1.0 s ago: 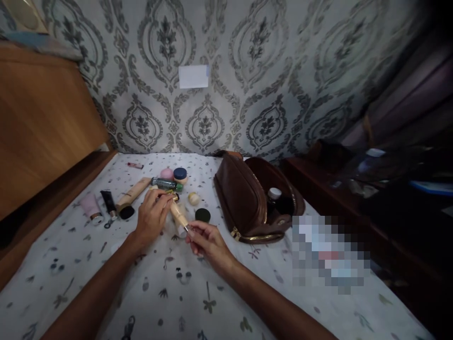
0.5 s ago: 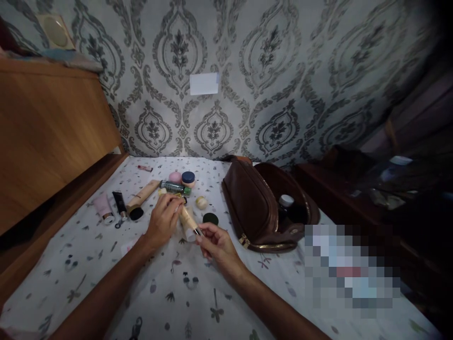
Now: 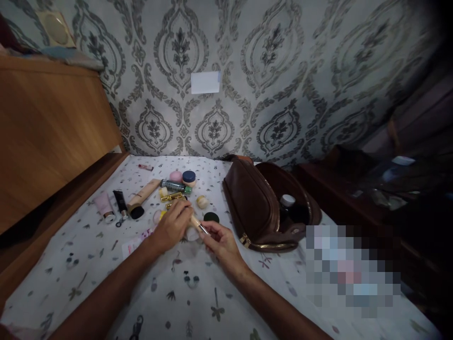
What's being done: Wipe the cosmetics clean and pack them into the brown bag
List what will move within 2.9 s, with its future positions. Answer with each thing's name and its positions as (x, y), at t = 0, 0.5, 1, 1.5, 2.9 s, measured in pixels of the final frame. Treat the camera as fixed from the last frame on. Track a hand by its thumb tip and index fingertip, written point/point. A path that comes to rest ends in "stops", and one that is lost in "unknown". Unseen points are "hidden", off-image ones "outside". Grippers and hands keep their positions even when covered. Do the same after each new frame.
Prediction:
slim beige tube with silver cap: (196, 224) (188, 219) (198, 208) (211, 208) (317, 201)
white wipe: hidden (173, 214) (192, 239) (195, 248) hidden
left hand: (189, 214)/(197, 213) (177, 194)/(178, 193) (199, 210)/(205, 214) (208, 225)/(209, 217) unknown
right hand: (197, 233)/(196, 225) (197, 234)/(194, 234) (201, 228)/(200, 233) (198, 230)/(211, 232) (332, 200)/(327, 203)

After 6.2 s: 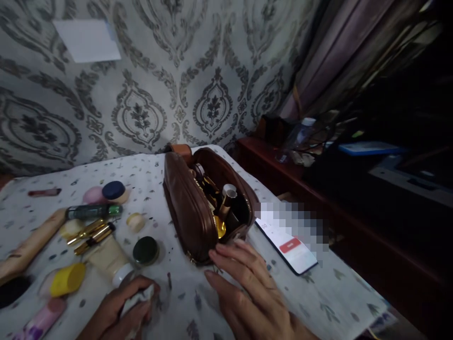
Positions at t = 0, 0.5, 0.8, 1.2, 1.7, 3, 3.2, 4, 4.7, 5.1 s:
white wipe: hidden (133, 314) (113, 306) hidden hidden hidden hidden hidden hidden hidden
round jar with navy lid: (115, 193) (115, 193) (115, 193) (112, 191) (117, 190) (109, 277) (107, 300) (94, 322) stops
right hand: (227, 285)/(204, 277) (159, 281)/(142, 250) (142, 264)/(129, 241) (139, 272)/(130, 242) (134, 277)/(135, 242) outside/(114, 290) outside/(115, 288) (117, 318)/(101, 294) (124, 284)/(115, 270) (124, 289)/(116, 272)

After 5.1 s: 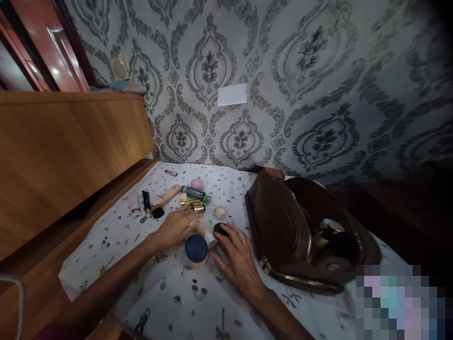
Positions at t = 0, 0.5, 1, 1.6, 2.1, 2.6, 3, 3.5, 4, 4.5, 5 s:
white wipe: hidden hidden (193, 246) (205, 260) (192, 253) (189, 244) (200, 249) (196, 271) (197, 262) (214, 249) (224, 236)
wide cream tube with white cap: (205, 232) (207, 235) (221, 217) (222, 249) (217, 243) (226, 237) (219, 244) (212, 256) (212, 253) (216, 254) (218, 255)
round jar with navy lid: (196, 250) (196, 250) (196, 250) (196, 250) (196, 250) (200, 224) (196, 223) stops
left hand: (198, 221)/(202, 220) (200, 233)/(211, 232) (224, 230)/(229, 214) (229, 219)/(231, 229) (211, 215)/(211, 225) (205, 225)/(205, 214) (207, 222)/(213, 220) (215, 242)/(218, 235) (221, 223)/(219, 235) (210, 207)/(216, 211) (217, 218)/(216, 211)
right hand: (216, 249)/(214, 235) (216, 249)/(213, 235) (213, 235)/(220, 213) (217, 256)/(217, 244) (217, 257)/(220, 250) (219, 249)/(227, 244) (213, 263)/(219, 254) (206, 272)/(211, 240) (208, 264)/(212, 251) (221, 244)/(214, 250) (222, 245)/(220, 239)

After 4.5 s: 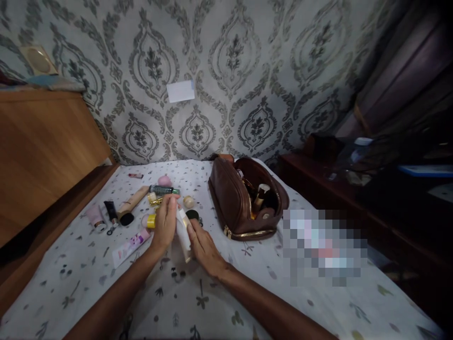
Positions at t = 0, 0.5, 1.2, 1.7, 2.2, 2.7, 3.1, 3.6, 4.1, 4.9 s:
white wipe: (182, 232) (190, 219) (183, 237) (173, 234) (178, 237) (175, 233) (175, 225) (176, 221) (160, 204) (179, 218)
wide cream tube with white cap: (185, 236) (187, 236) (194, 214) (186, 222) (184, 223) (184, 219) (185, 220) (184, 219) (178, 212) (182, 225)
left hand: (173, 197)/(180, 200) (181, 206)/(181, 200) (184, 226)/(182, 223) (172, 221)/(173, 220) (174, 223)/(181, 211) (171, 218)/(180, 210) (175, 221)/(182, 210) (174, 221)/(182, 210) (161, 210)/(169, 200) (175, 227)/(185, 216)
right hand: (188, 226)/(183, 234) (189, 227)/(188, 223) (195, 213)/(196, 216) (194, 217)/(192, 212) (188, 224)/(189, 217) (189, 224)/(190, 214) (190, 223)/(189, 213) (192, 221)/(191, 214) (189, 223)/(188, 217) (184, 228)/(181, 219)

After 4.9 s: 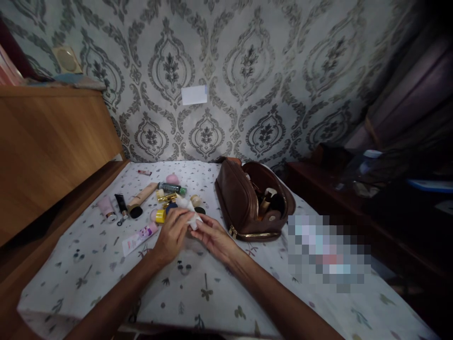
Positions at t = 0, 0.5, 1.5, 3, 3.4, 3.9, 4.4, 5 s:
white wipe: (190, 213) (173, 202) (177, 209) (169, 215) (178, 204) (165, 204) (184, 214) (172, 208)
wide cream tube with white cap: (193, 220) (186, 214) (189, 212) (184, 214) (176, 226) (177, 228) (190, 224) (181, 228)
left hand: (186, 221)/(196, 212) (176, 202)/(180, 197) (180, 208)/(186, 201) (171, 202)/(175, 201) (170, 199)/(174, 197) (171, 199)/(167, 215) (182, 220)/(188, 205) (174, 202)/(169, 215)
right hand: (195, 223)/(191, 214) (194, 226)/(187, 213) (197, 222)/(191, 210) (189, 233)/(182, 216) (186, 246)/(175, 229) (184, 249)/(175, 233) (190, 233)/(184, 224) (185, 240)/(180, 224)

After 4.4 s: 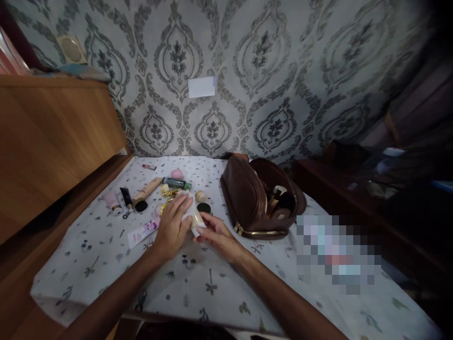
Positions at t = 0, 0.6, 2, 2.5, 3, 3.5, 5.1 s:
white wipe: (190, 210) (178, 203) hidden hidden hidden hidden hidden
wide cream tube with white cap: (196, 220) (187, 223) (265, 225) (327, 155) (285, 147) (262, 152) hidden
left hand: (188, 215)/(195, 200) (180, 197)/(175, 210) (233, 192)/(238, 192) (261, 201)/(264, 192) (250, 205)/(254, 194) (254, 205)/(257, 194) (250, 207)/(255, 195)
right hand: (196, 228)/(190, 219) (191, 235)/(185, 219) (265, 247)/(247, 215) (317, 160)/(327, 145) (291, 138)/(290, 139) (261, 163)/(259, 149) (251, 181)/(242, 172)

